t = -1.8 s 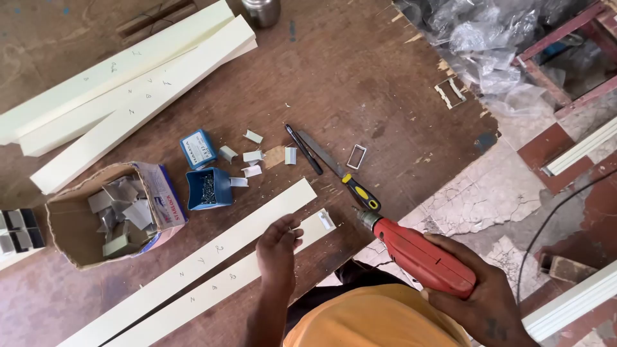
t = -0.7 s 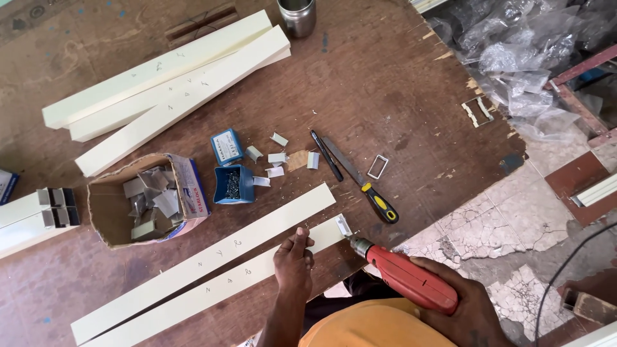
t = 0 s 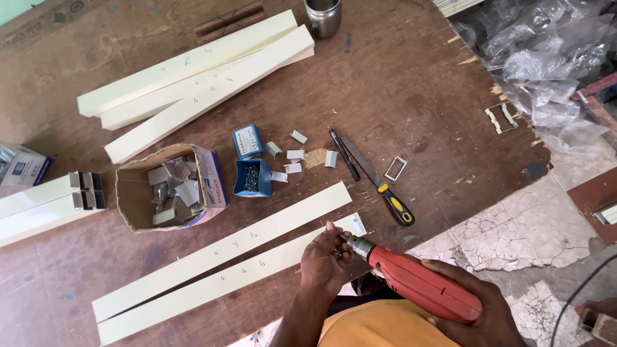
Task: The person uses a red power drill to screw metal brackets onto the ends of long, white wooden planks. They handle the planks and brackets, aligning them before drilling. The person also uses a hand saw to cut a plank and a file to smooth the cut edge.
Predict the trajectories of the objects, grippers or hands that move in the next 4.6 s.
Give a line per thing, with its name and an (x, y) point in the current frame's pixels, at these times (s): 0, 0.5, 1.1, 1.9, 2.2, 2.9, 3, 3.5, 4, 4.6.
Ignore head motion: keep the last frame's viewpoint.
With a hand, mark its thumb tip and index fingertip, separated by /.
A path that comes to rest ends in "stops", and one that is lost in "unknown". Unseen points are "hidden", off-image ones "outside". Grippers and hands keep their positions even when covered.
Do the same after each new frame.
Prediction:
red power drill: (420, 282) (426, 280) (425, 266) (394, 253) (384, 252) (375, 243) (363, 234) (428, 235) (428, 241) (431, 244)
long white plank marked N B: (234, 277) (234, 277) (230, 269) (237, 267) (240, 268) (242, 268) (234, 275) (249, 263) stops
small metal angle bracket: (358, 225) (358, 225) (356, 214) (350, 207) (350, 207) (356, 215) (348, 215) hidden hidden hidden
left hand: (328, 224)/(338, 234) (341, 227)/(345, 233) (366, 226)/(357, 207) (359, 220)/(354, 204) (359, 221)/(354, 205) (364, 228)/(356, 209) (357, 229)/(347, 208) (323, 207)/(319, 194) stops
right hand: (430, 316)/(424, 267) (427, 313)/(431, 263) (439, 300)/(432, 244) (411, 279)/(394, 224) (401, 271)/(381, 223) (394, 271)/(371, 215) (381, 254)/(356, 212) (446, 271)/(451, 214) (445, 280)/(448, 225) (447, 280)/(452, 226)

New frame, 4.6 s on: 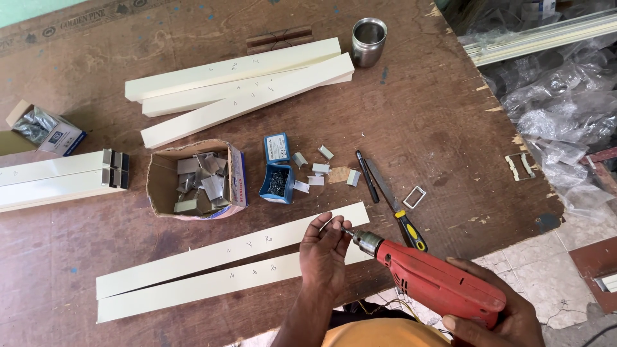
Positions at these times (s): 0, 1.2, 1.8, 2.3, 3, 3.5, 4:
red power drill: (436, 280) (474, 298) (465, 299) (467, 300) (457, 294) (455, 291) (451, 289)
small metal angle bracket: (353, 177) hidden (342, 209) (346, 212) stops
left hand: (336, 224)/(330, 216) (349, 199)/(346, 195) (341, 209)/(342, 203) (348, 222)/(337, 204) (349, 225)/(342, 209) stops
right hand: (450, 318)/(457, 266) (481, 330)/(501, 289) (473, 334)/(491, 290) (472, 337)/(492, 292) (464, 335)/(478, 290) (461, 328)/(475, 287) (458, 324)/(470, 284)

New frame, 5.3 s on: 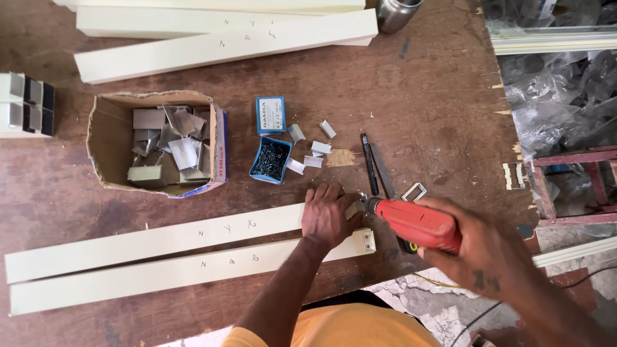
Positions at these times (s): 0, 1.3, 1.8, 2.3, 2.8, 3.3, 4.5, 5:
red power drill: (416, 222) (465, 257) (446, 294) (434, 291) (433, 287) (433, 292) (424, 266) (415, 256)
small metal angle bracket: (362, 202) (362, 207) (370, 209) (371, 209) (377, 208) stops
left hand: (361, 217)/(356, 198) (356, 221)/(353, 204) (353, 222)/(347, 205) (351, 217)/(347, 197) (333, 204)/(335, 197) (349, 217)/(343, 196) (366, 220)/(367, 195) (367, 214)/(369, 197)
right hand: (417, 252)/(420, 197) (466, 298)/(484, 240) (442, 323)/(458, 284) (431, 320)/(447, 278) (433, 320)/(446, 274) (435, 329)/(443, 279) (419, 294)/(437, 241) (438, 293)/(417, 226)

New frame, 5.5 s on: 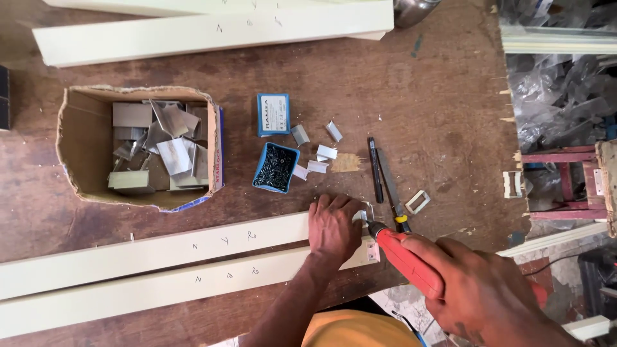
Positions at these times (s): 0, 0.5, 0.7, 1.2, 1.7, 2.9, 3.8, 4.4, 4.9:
red power drill: (407, 261) (403, 254) (411, 250) (467, 243) (447, 218) (493, 248) (485, 264) (472, 310) (453, 293)
long white plank marked N B: (196, 284) (196, 284) (196, 284) (196, 284) (196, 284) (196, 284) (196, 284) (196, 284) (204, 271)
long white plank marked N Y: (189, 246) (195, 238) (197, 235) (204, 230) stops
left hand: (360, 223)/(361, 208) (361, 219)/(364, 204) (357, 218)/(362, 203) (283, 159)/(278, 160) (281, 165)/(274, 162) (278, 163)/(272, 167) (339, 217)/(345, 224) (365, 227)/(374, 236) (361, 239)/(346, 226)
right hand: (437, 300)/(410, 235) (423, 280)/(402, 226) (431, 275)/(409, 223) (497, 266)/(496, 224) (464, 224)/(461, 199) (499, 277)/(493, 238) (487, 294)/(499, 246) (470, 345)/(485, 288) (463, 332)/(471, 276)

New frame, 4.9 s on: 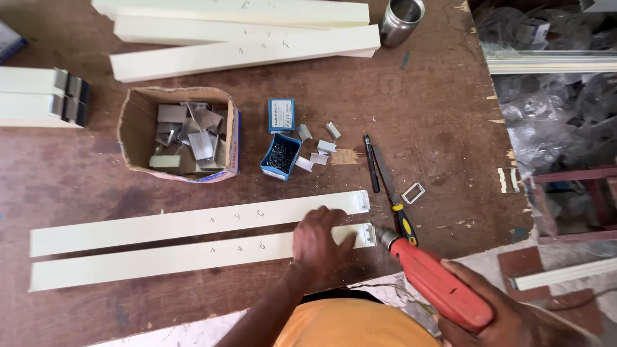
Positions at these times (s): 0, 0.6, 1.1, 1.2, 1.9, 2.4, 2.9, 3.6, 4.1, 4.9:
red power drill: (437, 282) (419, 286) (392, 287) (392, 290) (398, 270) (441, 294) (430, 298) (437, 310) (430, 305) (400, 246)
left hand: (352, 230)/(339, 219) (367, 246)/(352, 227) (358, 245)/(352, 226) (357, 245)/(352, 227) (362, 245)/(354, 223) (332, 217)/(338, 208) (332, 224)/(338, 225) (344, 224)/(354, 234) (339, 218)/(349, 225) (364, 211)/(347, 180)
right hand: (446, 319)/(454, 266) (420, 315)/(423, 264) (401, 309)/(393, 257) (404, 304)/(386, 255) (410, 295)/(394, 238) (442, 329)/(456, 276) (433, 337)/(446, 281) (458, 335)/(450, 291) (444, 327)/(441, 283) (392, 270)/(408, 221)

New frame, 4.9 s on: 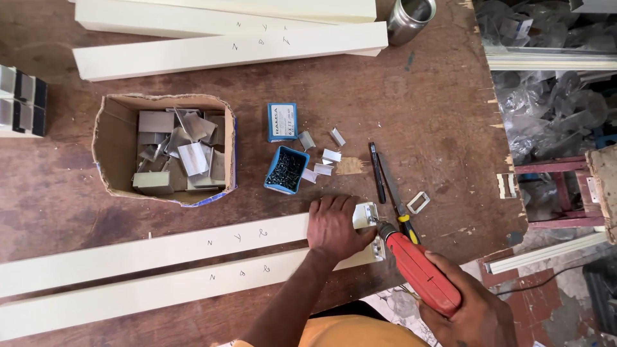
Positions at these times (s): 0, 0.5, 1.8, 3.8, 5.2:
red power drill: (420, 271) (403, 256) (503, 234) (511, 219) (511, 219)
long white plank marked N B: (204, 283) (204, 283) (204, 283) (187, 284) (194, 293)
long white plank marked N Y: (201, 244) (208, 246) (206, 255) (216, 321) (230, 337)
small metal angle bracket: (370, 214) (370, 214) (370, 214) outside hidden
small metal angle bracket: (378, 250) (378, 250) (378, 250) outside outside
left hand: (375, 231)/(354, 198) (364, 229)/(358, 201) (355, 254)/(342, 198) outside (299, 305)/(278, 272)
right hand: (420, 301)/(432, 249) (421, 295)/(404, 227) (496, 255)/(497, 216) (420, 250)/(423, 235) (354, 213)/(362, 218)

